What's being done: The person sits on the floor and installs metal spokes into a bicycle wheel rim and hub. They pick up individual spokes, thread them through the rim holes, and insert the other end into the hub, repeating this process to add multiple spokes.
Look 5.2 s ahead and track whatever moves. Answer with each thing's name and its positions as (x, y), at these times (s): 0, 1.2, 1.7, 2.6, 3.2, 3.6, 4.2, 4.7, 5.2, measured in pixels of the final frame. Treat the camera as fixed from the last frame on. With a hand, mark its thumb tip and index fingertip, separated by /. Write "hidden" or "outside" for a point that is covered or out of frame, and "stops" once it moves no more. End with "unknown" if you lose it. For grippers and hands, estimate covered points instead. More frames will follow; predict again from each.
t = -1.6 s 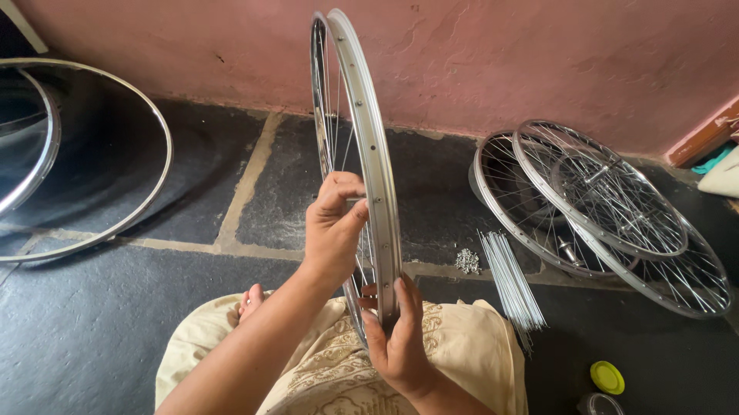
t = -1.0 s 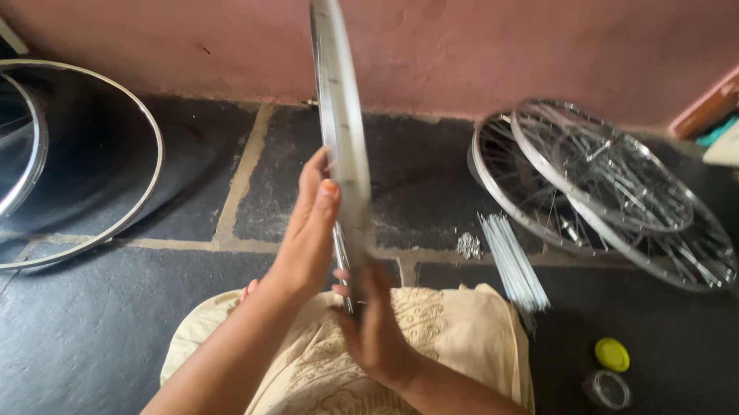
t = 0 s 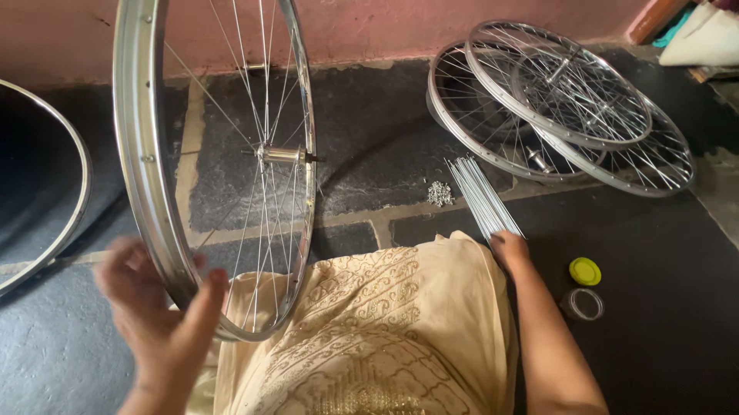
partly laced silver bicycle wheel: (231, 150) (267, 154) (265, 128) (246, 120) (250, 117) (263, 119) (275, 130) (288, 136) (289, 136)
thin metal spoke: hidden (480, 159) (402, 124) (386, 138) (385, 139) (369, 142) (306, 140) (318, 141) (257, 142)
left hand: (210, 274)/(154, 243) (213, 280)/(179, 231) (179, 235)/(156, 190) (168, 211)/(135, 152) (178, 208)/(144, 153) (187, 216)/(152, 160) (235, 245)/(185, 195) (237, 154)/(246, 151) (205, 141)/(212, 135)
right hand: (482, 236)/(484, 229) (485, 171)/(482, 154) (475, 145)/(448, 144) (476, 139)/(445, 147) (460, 138)/(433, 145) (418, 142)/(407, 147) (323, 148)/(332, 134) (322, 146)/(334, 137) (326, 145)/(343, 133)

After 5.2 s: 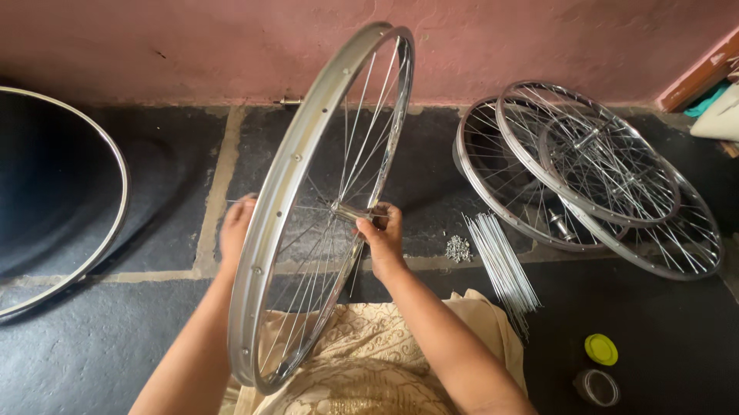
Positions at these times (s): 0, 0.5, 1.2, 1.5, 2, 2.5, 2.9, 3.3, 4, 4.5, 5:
partly laced silver bicycle wheel: (326, 207) (292, 201) (275, 206) (269, 204) (280, 202) (313, 203) (328, 188) (330, 168) (327, 170) (352, 180) (355, 203)
thin metal spoke: (294, 206) (235, 197) (228, 185) (236, 197) hidden hidden hidden hidden hidden hidden hidden
left hand: (247, 204)/(254, 198) (193, 193)/(184, 184) (207, 161)/(210, 156) (189, 192)/(207, 174) (188, 319)/(222, 294) (262, 333)/(274, 281) (273, 312)/(288, 273) (268, 303)/(290, 259) (279, 291)/(291, 244) (375, 258)/(364, 223) (391, 310)/(379, 267)
right hand: (360, 221)/(376, 207) (337, 220)/(346, 205) (317, 219)/(325, 206) (321, 220)/(330, 207) (330, 222)/(339, 208) (428, 223)/(431, 213) (450, 248)/(451, 236) (437, 227)/(437, 224) (408, 228)/(409, 228) (360, 364)/(356, 355) (375, 378)/(374, 374)

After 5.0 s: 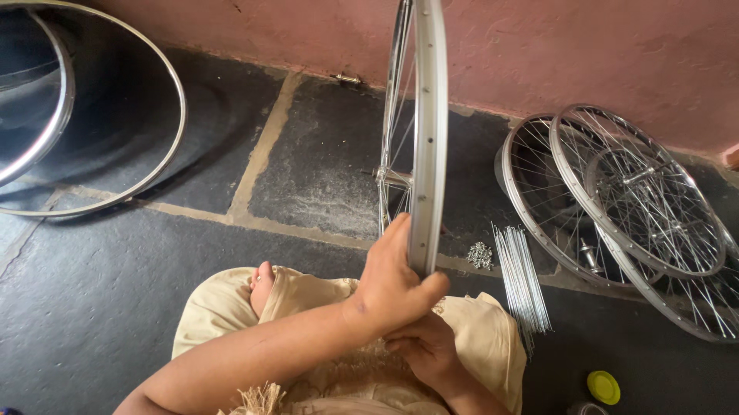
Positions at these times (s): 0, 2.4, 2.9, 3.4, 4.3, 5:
partly laced silver bicycle wheel: (416, 173) (382, 169) (377, 165) (392, 172) stops
left hand: (438, 273)/(435, 231) (438, 251)/(441, 264) (432, 265)/(440, 268) (429, 265)/(434, 263) (423, 256)/(433, 254) (421, 253)/(429, 252)

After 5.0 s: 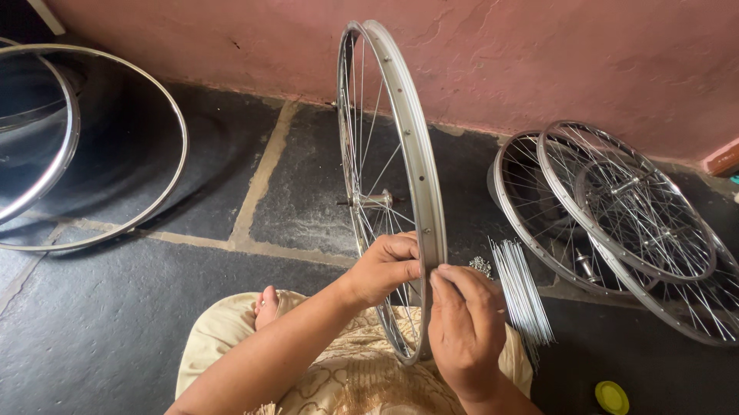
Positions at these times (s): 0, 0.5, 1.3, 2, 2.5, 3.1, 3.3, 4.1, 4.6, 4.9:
partly laced silver bicycle wheel: (390, 194) (390, 194) (384, 191) (399, 194) (400, 188) (400, 185) (401, 187) (363, 173) (354, 164) (370, 170)
left hand: (424, 270)/(431, 268) (423, 266)/(432, 264) (417, 270)/(429, 265) (426, 269)/(441, 262) (428, 268)/(440, 263) (434, 262)/(447, 256) (433, 271)/(443, 261) (355, 216)/(344, 185) (298, 219)/(301, 186) (306, 251)/(303, 228)
right hand: (433, 279)/(435, 270) (428, 276)/(433, 269) (429, 302)/(426, 277) (422, 326)/(453, 296) (411, 327)/(455, 291) (411, 327)/(453, 291) (412, 328)/(451, 292) (330, 350)/(345, 276) (432, 295)/(435, 277) (433, 295)/(437, 281)

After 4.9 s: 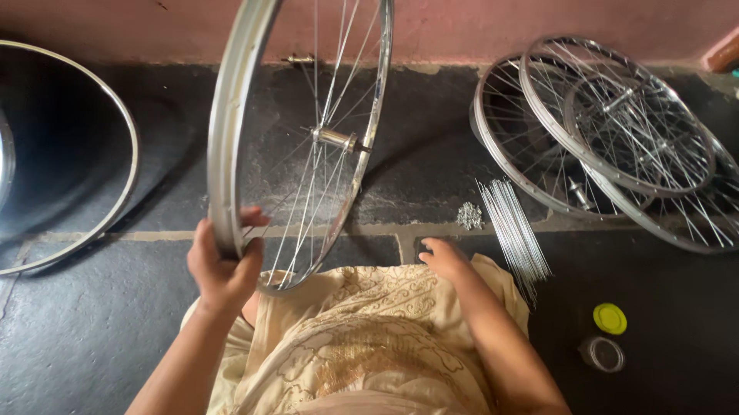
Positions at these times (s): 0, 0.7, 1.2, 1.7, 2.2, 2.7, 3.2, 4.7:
partly laced silver bicycle wheel: (307, 136) (294, 140) (271, 141) (266, 138) (260, 134) (266, 139) (263, 139) (294, 148)
thin metal spoke: hidden hidden hidden hidden (486, 178) (402, 175) (400, 177) (351, 160)
left hand: (251, 242)/(239, 219) (233, 234)/(222, 176) (217, 295)/(205, 254) (205, 249)/(187, 201) (189, 246)/(168, 192) (197, 256)/(177, 205) (197, 256)/(176, 208) (198, 214)/(221, 190)
right hand: (419, 253)/(423, 237) (501, 237)/(511, 236) (515, 230)/(519, 239) (521, 229)/(521, 231) (482, 206)/(478, 191) (446, 189)/(437, 186) (430, 184)/(421, 182) (335, 168)/(356, 152)

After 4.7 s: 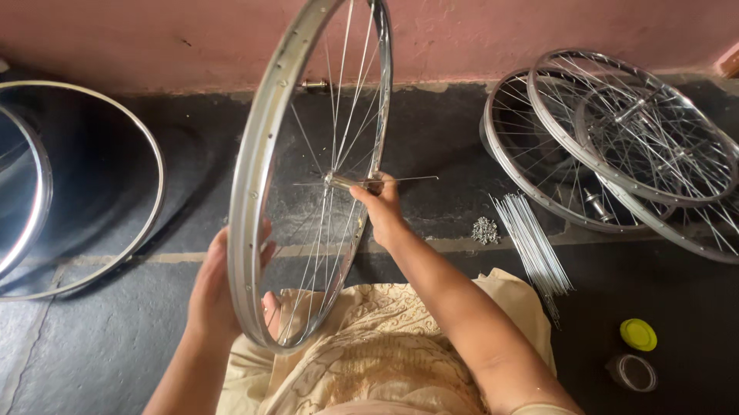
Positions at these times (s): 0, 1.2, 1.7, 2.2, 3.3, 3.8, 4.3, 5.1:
partly laced silver bicycle wheel: (314, 173) (302, 179) (315, 174) (324, 173) (314, 168) (323, 148) (313, 160) (321, 167)
thin metal spoke: (367, 181) (259, 162) (297, 157) hidden hidden hidden hidden hidden
left hand: (231, 241)/(249, 217) (222, 143)/(206, 137) (288, 116)/(266, 101) (248, 166)/(261, 153) (271, 261)/(274, 216) (266, 237)/(277, 191) (281, 251)/(290, 209) (317, 254)/(317, 225)
right hand: (352, 190)/(371, 174) (346, 194)/(357, 179) (348, 194)/(360, 180) (353, 193)/(365, 180) (490, 239)/(495, 235) (478, 238)/(488, 234) (468, 226)/(472, 221) (363, 326)/(358, 319)

